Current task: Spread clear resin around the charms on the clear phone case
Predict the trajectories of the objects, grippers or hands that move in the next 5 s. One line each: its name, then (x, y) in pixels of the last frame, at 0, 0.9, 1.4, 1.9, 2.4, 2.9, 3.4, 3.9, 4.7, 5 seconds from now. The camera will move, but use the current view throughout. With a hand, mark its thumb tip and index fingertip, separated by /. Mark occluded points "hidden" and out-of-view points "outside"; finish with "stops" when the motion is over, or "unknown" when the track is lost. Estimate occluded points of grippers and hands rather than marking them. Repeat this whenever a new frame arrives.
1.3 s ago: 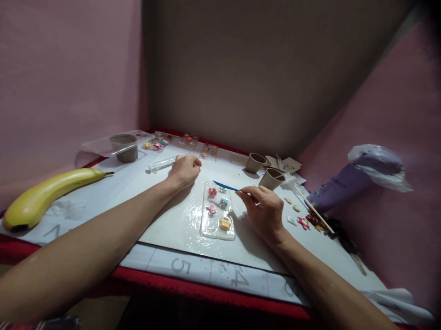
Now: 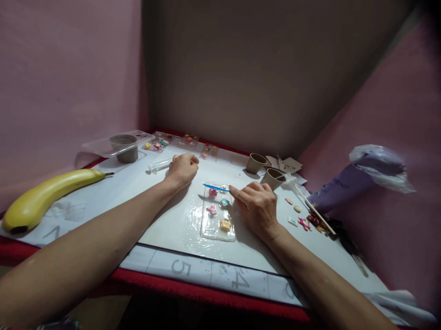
blue plastic knife: (219, 188) (222, 190) (230, 188) (224, 189) (222, 191) (221, 192) (227, 193) (232, 188) stops
right hand: (236, 191)/(229, 189) (239, 192)/(231, 191) (250, 192)/(240, 191) (241, 194)/(236, 199) (236, 194)/(236, 207) (234, 195)/(233, 207) (240, 197)/(241, 208) (244, 193)/(244, 203) (246, 194)/(240, 195) (247, 192)/(240, 192)

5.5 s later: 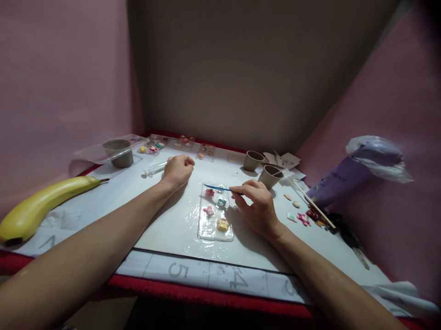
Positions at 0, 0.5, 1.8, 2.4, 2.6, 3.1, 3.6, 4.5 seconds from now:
blue plastic knife: (220, 188) (218, 189) (226, 191) (228, 191) (229, 186) (231, 182) (238, 178) (238, 176)
right hand: (236, 191)/(229, 191) (234, 192)/(226, 193) (243, 197)/(239, 199) (243, 196)/(238, 198) (245, 191)/(240, 190) (245, 186)/(241, 186) (249, 181)/(246, 184) (245, 184)/(244, 183)

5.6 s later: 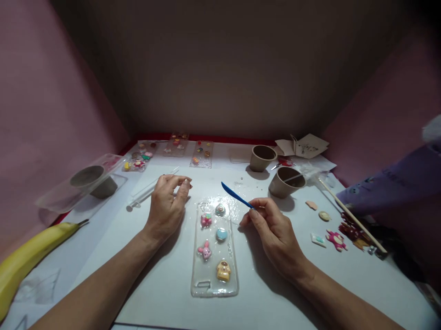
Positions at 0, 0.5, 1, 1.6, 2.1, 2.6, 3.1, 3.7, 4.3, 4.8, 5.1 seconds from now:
blue plastic knife: (239, 198) (232, 207) (234, 208) (241, 197) (237, 196) (238, 194) (237, 197) (236, 197) (237, 197) (240, 193) (237, 196)
left hand: (187, 182)/(192, 185) (188, 183)/(192, 181) (188, 184)/(192, 180) (187, 184)/(191, 180) (190, 196)/(203, 190) (190, 199)/(205, 195) (191, 199)/(206, 193) (191, 200)/(206, 193) (191, 198)/(204, 191) (192, 196)/(203, 190) (192, 196)/(202, 189)

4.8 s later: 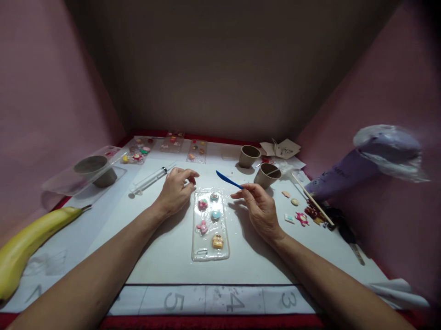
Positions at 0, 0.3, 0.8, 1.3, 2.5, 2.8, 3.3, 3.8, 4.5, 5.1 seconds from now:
blue plastic knife: (232, 182) (229, 184) (225, 189) (227, 189) (226, 191) stops
left hand: (191, 184)/(200, 180) (191, 185)/(199, 179) (191, 183)/(197, 177) (189, 177)/(193, 178) (192, 175)/(194, 176) (196, 175)/(194, 175) (189, 181)/(196, 182) (197, 177)/(200, 172) (192, 179)/(189, 171) (194, 180)/(191, 174)

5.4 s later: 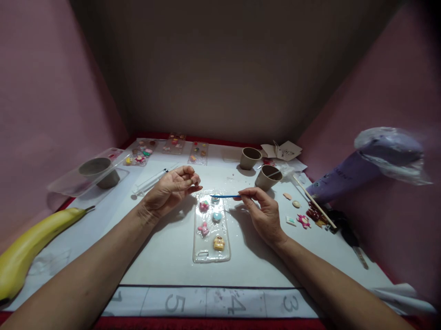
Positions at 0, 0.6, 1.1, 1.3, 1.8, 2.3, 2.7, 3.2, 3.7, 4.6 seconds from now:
left hand: (195, 182)/(193, 175) (195, 180)/(192, 171) (190, 180)/(187, 176) (187, 172)/(185, 176) (188, 171)/(186, 177) (194, 180)/(192, 176) (200, 181)/(195, 173) stops

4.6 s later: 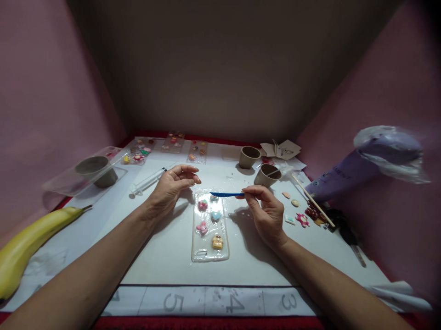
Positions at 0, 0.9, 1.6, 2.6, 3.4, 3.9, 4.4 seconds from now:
left hand: (198, 181)/(197, 171) (202, 189)/(205, 172) (202, 190)/(206, 172) stops

